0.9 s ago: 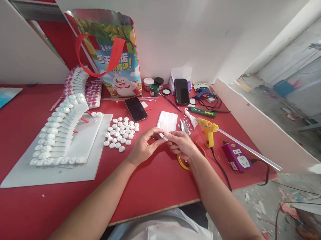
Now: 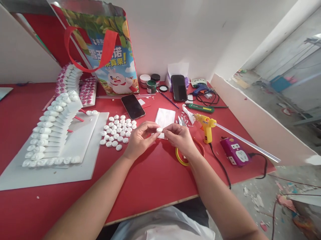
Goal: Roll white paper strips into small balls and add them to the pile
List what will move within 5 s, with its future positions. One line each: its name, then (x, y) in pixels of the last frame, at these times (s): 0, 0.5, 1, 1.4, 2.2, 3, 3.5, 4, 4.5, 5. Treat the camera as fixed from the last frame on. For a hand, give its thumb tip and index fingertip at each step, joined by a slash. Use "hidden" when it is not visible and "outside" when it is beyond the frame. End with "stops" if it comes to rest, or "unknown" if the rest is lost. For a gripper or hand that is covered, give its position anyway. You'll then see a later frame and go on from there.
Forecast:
small white paper ball: (160, 130) (156, 126) (156, 126) (160, 130) (158, 131) (156, 127) (161, 133) (164, 136) (162, 133) (164, 135)
yellow and red handled scissors: (186, 136) (186, 137) (189, 138) (180, 147) (173, 145) (188, 139) (184, 139) stops
left hand: (161, 133)/(160, 130) (155, 127)/(153, 125) (156, 127)/(153, 125) (162, 133)/(158, 129) (162, 135)/(157, 130) (157, 128)/(158, 124) (162, 136)/(163, 127) (165, 138)/(168, 131) (163, 136)/(164, 128) (165, 138)/(170, 133)
right hand: (162, 131)/(164, 134) (184, 145)/(190, 140) (191, 149)/(190, 139) (167, 156)/(178, 142) (165, 151)/(172, 141) (186, 144)/(190, 141) (177, 138)/(178, 138) (163, 134)/(166, 142) (170, 124)/(166, 138) (161, 134)/(168, 142)

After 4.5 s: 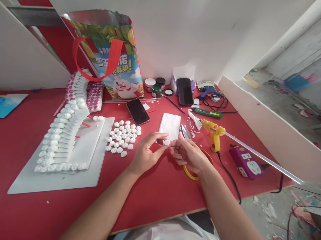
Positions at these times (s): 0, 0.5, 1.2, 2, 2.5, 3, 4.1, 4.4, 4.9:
small white paper ball: (167, 142) (169, 145) (138, 139) hidden hidden hidden hidden hidden hidden
stack of white tissue sheets: (170, 127) (170, 127) (170, 127) (168, 129) (180, 117) (153, 145) (159, 144) (156, 140) (160, 140)
left hand: (168, 145)/(169, 137) (170, 147)/(176, 143) (136, 137)/(138, 140) (139, 133)/(134, 137) (155, 147)/(153, 153) (131, 136)/(132, 136) (136, 138)/(140, 135) (116, 130)/(119, 128) (142, 142)/(145, 139)
right hand: (176, 134)/(171, 147) (166, 144)/(173, 151) (171, 141)/(167, 144) (173, 141)/(171, 141) (184, 124)/(183, 126) (161, 161)/(151, 154) (166, 146)/(165, 148) (165, 146)/(164, 149) (169, 141)/(168, 144)

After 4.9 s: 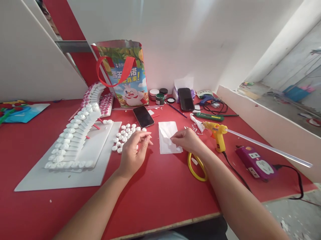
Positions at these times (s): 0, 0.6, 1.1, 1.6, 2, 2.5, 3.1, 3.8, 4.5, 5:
single white tissue sheet: (170, 139) (159, 146) (167, 152) (181, 155) (172, 151) (172, 151) (168, 150) stops
left hand: (148, 138)/(151, 136) (153, 138)/(150, 132) (156, 141)/(153, 140) (174, 151)/(174, 153) (159, 141)/(161, 141) (154, 142)/(158, 140) (160, 147)/(157, 133) (153, 143)/(156, 141) (156, 144)/(157, 144) (155, 145)/(157, 139)
right hand: (174, 141)/(172, 145) (170, 134)/(170, 142) (163, 146)/(171, 142) (171, 145)/(173, 142) (168, 141)/(164, 135) (172, 138)/(170, 138) (165, 142)/(167, 134) (170, 143)/(167, 141) (171, 139)/(167, 137) (168, 145)/(161, 142)

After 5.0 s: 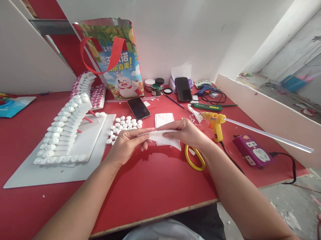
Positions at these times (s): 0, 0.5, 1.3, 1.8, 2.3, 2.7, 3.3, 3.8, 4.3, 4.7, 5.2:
single white tissue sheet: (165, 139) (166, 139) (178, 153) (181, 154) (178, 154) (178, 153) (175, 155) (155, 138) (157, 138) (154, 141) (153, 138)
left hand: (150, 136)/(153, 130) (149, 136)/(153, 132) (157, 141)/(158, 141) (152, 139)/(158, 141) (155, 137)/(155, 138) (155, 136)/(155, 139) (151, 136)/(154, 140) (154, 135)/(153, 145) (154, 139)/(149, 149) (155, 142)/(150, 152) (153, 138)/(150, 149)
right hand: (164, 136)/(157, 133) (166, 132)/(161, 129) (156, 140)/(163, 147) (155, 141)/(160, 145) (156, 137)/(157, 144) (158, 136)/(161, 143) (156, 136)/(160, 143) (156, 140)/(159, 145) (157, 139)/(160, 144) (158, 142)/(162, 147) (157, 138)/(159, 143)

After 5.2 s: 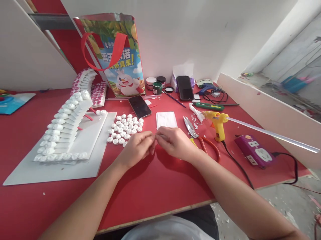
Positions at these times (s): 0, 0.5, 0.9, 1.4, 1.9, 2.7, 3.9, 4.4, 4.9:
single white tissue sheet: (155, 137) (151, 138) (152, 137) (155, 135) (173, 157) (175, 158) (170, 156) (171, 156) (170, 148)
left hand: (155, 137)/(152, 147) (151, 133)/(151, 143) (151, 136)/(147, 141) (152, 133)/(151, 142) (151, 134)/(152, 142) (153, 133)/(155, 138) (158, 134)/(162, 132) (156, 135)/(162, 131) (153, 131)/(158, 131)
right hand: (159, 137)/(161, 142) (157, 137)/(155, 140) (160, 136)/(153, 139) (158, 136)/(157, 138) (156, 133)/(159, 138) (158, 134)/(160, 137) (160, 133)/(159, 137) (160, 133)/(158, 136) (161, 122)/(162, 131)

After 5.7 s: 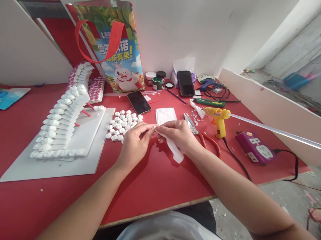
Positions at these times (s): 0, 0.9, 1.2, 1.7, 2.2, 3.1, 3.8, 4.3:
single white tissue sheet: (174, 148) (170, 149) (172, 150) (172, 149) (172, 150) (171, 149) (166, 145) (168, 144)
right hand: (155, 129)/(158, 135) (156, 126)/(155, 135) (157, 128)/(156, 136) (156, 127)/(155, 135) (158, 127)/(159, 134) (158, 128)/(157, 135) (158, 119)/(156, 133) (153, 125)/(154, 134)

